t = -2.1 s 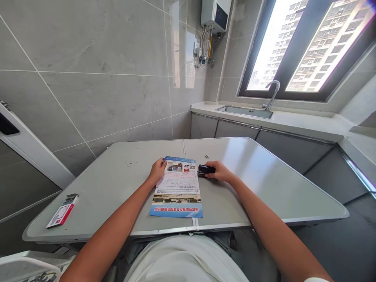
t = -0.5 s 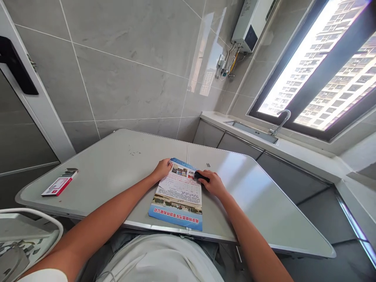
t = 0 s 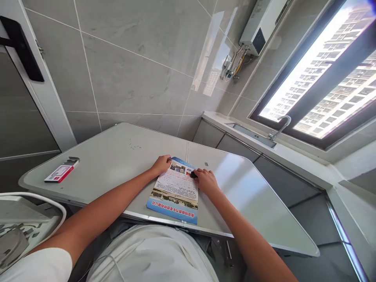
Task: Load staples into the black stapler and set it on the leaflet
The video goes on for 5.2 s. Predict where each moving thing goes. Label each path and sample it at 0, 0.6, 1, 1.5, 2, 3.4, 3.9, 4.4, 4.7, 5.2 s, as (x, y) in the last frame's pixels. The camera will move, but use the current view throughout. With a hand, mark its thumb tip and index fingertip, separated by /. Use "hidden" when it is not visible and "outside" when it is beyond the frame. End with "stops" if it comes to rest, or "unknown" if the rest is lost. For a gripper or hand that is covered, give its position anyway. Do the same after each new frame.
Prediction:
black stapler: (194, 175) (208, 171) (182, 182) (186, 188) (186, 188) (186, 188) (186, 188) (182, 186) (182, 187) (187, 187)
blue and white printed leaflet: (176, 188) (184, 189) (183, 192) (186, 195) (186, 195) (186, 195) (186, 195) (186, 195) (186, 195) (192, 196)
small strip of staples: (206, 164) (206, 164) (206, 164) (198, 160) (189, 157) (163, 152) stops
left hand: (171, 161)/(172, 164) (169, 165)/(172, 163) (172, 167)/(172, 163) (173, 168)/(173, 165) (173, 168)/(173, 165) (173, 162)/(174, 160) (177, 168)/(181, 168) (178, 171)/(182, 170) (178, 170)/(182, 170) (180, 176)/(186, 176)
right hand: (197, 178)/(193, 177) (209, 173)/(210, 173) (182, 185)/(185, 183) (203, 164)/(202, 162) (192, 159)/(189, 157) (191, 176)/(187, 173) (193, 176)/(190, 176) (183, 198)/(182, 184) (185, 196)/(184, 188) (192, 197)/(188, 189)

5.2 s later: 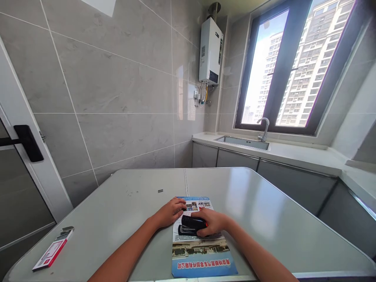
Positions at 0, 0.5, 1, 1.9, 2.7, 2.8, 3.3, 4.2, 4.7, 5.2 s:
black stapler: (193, 226) (189, 225) (190, 212) (187, 210) (187, 205) (186, 205) (193, 208) (188, 215) stops
blue and white printed leaflet: (199, 236) (193, 235) (192, 230) stops
small strip of staples: hidden hidden hidden hidden hidden hidden (171, 198) (182, 204) (207, 189) (207, 188)
left hand: (183, 213)/(189, 212) (177, 212)/(184, 209) (175, 198)/(180, 205) (180, 218)/(178, 212) (176, 196)/(179, 199) (177, 199)/(180, 200) (172, 191)/(172, 195) (182, 206)/(182, 206) (166, 193)/(164, 188) (162, 197)/(166, 198)
right hand: (200, 237)/(194, 227) (195, 238)/(187, 221) (195, 217)/(193, 210) (196, 213)/(200, 210) (195, 211)/(186, 210) (194, 213)/(185, 213) (194, 213)/(194, 202) (191, 216)/(182, 210) (210, 197)/(205, 193) (210, 201)/(203, 192)

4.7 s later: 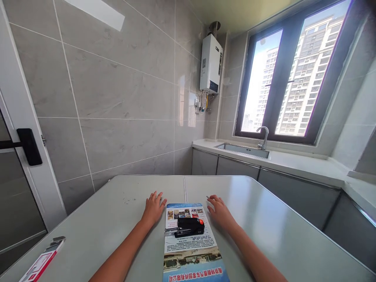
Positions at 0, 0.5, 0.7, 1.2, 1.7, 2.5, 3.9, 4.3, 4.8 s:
black stapler: (189, 226) (189, 226) (189, 226) (189, 226) (189, 227) (195, 218) (197, 214) (195, 223) (197, 207)
small strip of staples: hidden hidden hidden (165, 205) (168, 205) (176, 215) hidden hidden hidden
left hand: (164, 200)/(162, 195) (161, 205)/(164, 206) (163, 202)/(168, 200) (172, 203)/(173, 199) (174, 204)/(175, 204) (182, 219)/(183, 220) (182, 218)/(184, 216) (184, 229)/(181, 220) (184, 213)/(183, 207)
right hand: (210, 206)/(205, 201) (210, 210)/(203, 200) (209, 208)/(203, 198) (208, 207)/(203, 203) (189, 237)/(185, 219) (195, 220)/(191, 210) (197, 216)/(194, 206) (195, 226)/(191, 214) (198, 210)/(197, 201)

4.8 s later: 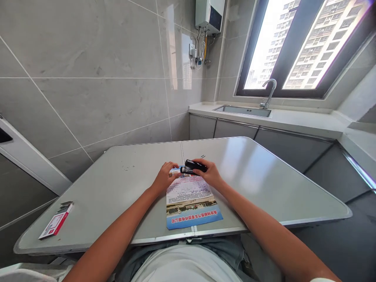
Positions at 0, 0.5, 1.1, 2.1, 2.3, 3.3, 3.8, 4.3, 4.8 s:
black stapler: (193, 168) (211, 163) (208, 169) (205, 170) (204, 170) (202, 171) (203, 170) (210, 158) (184, 185)
left hand: (181, 174)/(180, 169) (178, 178)/(179, 169) (177, 178)/(178, 167) (178, 179)/(180, 167) (178, 179)/(180, 167) (179, 180)/(180, 168) (178, 179)/(179, 168) (177, 179)/(178, 173) (171, 170)/(174, 166)
right hand: (194, 170)/(193, 162) (212, 165)/(211, 159) (208, 172)/(203, 167) (204, 171)/(195, 166) (204, 171)/(195, 166) (205, 172)/(195, 169) (204, 172)/(196, 165) (211, 163)/(211, 158) (187, 192)/(184, 184)

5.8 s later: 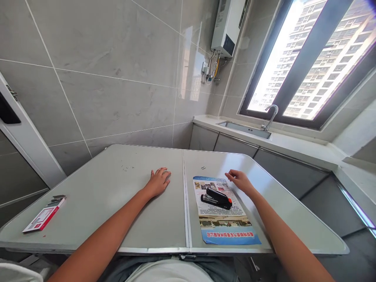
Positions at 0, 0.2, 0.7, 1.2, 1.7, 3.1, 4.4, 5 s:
blue and white printed leaflet: (221, 208) (221, 208) (221, 208) (221, 208) (219, 207) (221, 208) (213, 208) (214, 204)
left hand: (169, 180)/(171, 175) (168, 180)/(168, 174) (168, 180)/(168, 175) (168, 180)/(168, 171) (191, 175)/(192, 177) (168, 161)/(169, 160) (190, 178)/(192, 178) (191, 175)/(193, 177)
right hand: (226, 175)/(230, 181) (231, 179)/(237, 184) (230, 180)/(236, 184) (231, 185)/(233, 188) (220, 223)/(224, 233) (202, 232)/(203, 233) (200, 238)/(200, 245) (213, 234)/(208, 235)

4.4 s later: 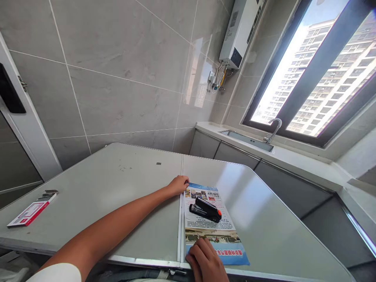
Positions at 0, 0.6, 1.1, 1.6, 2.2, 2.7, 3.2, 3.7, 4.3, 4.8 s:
black stapler: (206, 210) (207, 208) (194, 206) (159, 198) (143, 194) stops
blue and white printed leaflet: (209, 219) (210, 216) (197, 214) (163, 206) (145, 204) stops
left hand: (188, 185)/(189, 185) (188, 181)/(191, 183) (180, 179)/(182, 181) (151, 176)/(151, 177) (139, 173)/(145, 173) (143, 175)/(145, 176) stops
right hand: (193, 252)/(191, 259) (207, 249)/(201, 249) (180, 250)/(175, 256) (127, 251)/(125, 243) (124, 218)/(123, 218) (175, 180)/(172, 180) (177, 180)/(172, 178) (179, 179)/(173, 173) (181, 181)/(176, 177) (180, 180)/(175, 176)

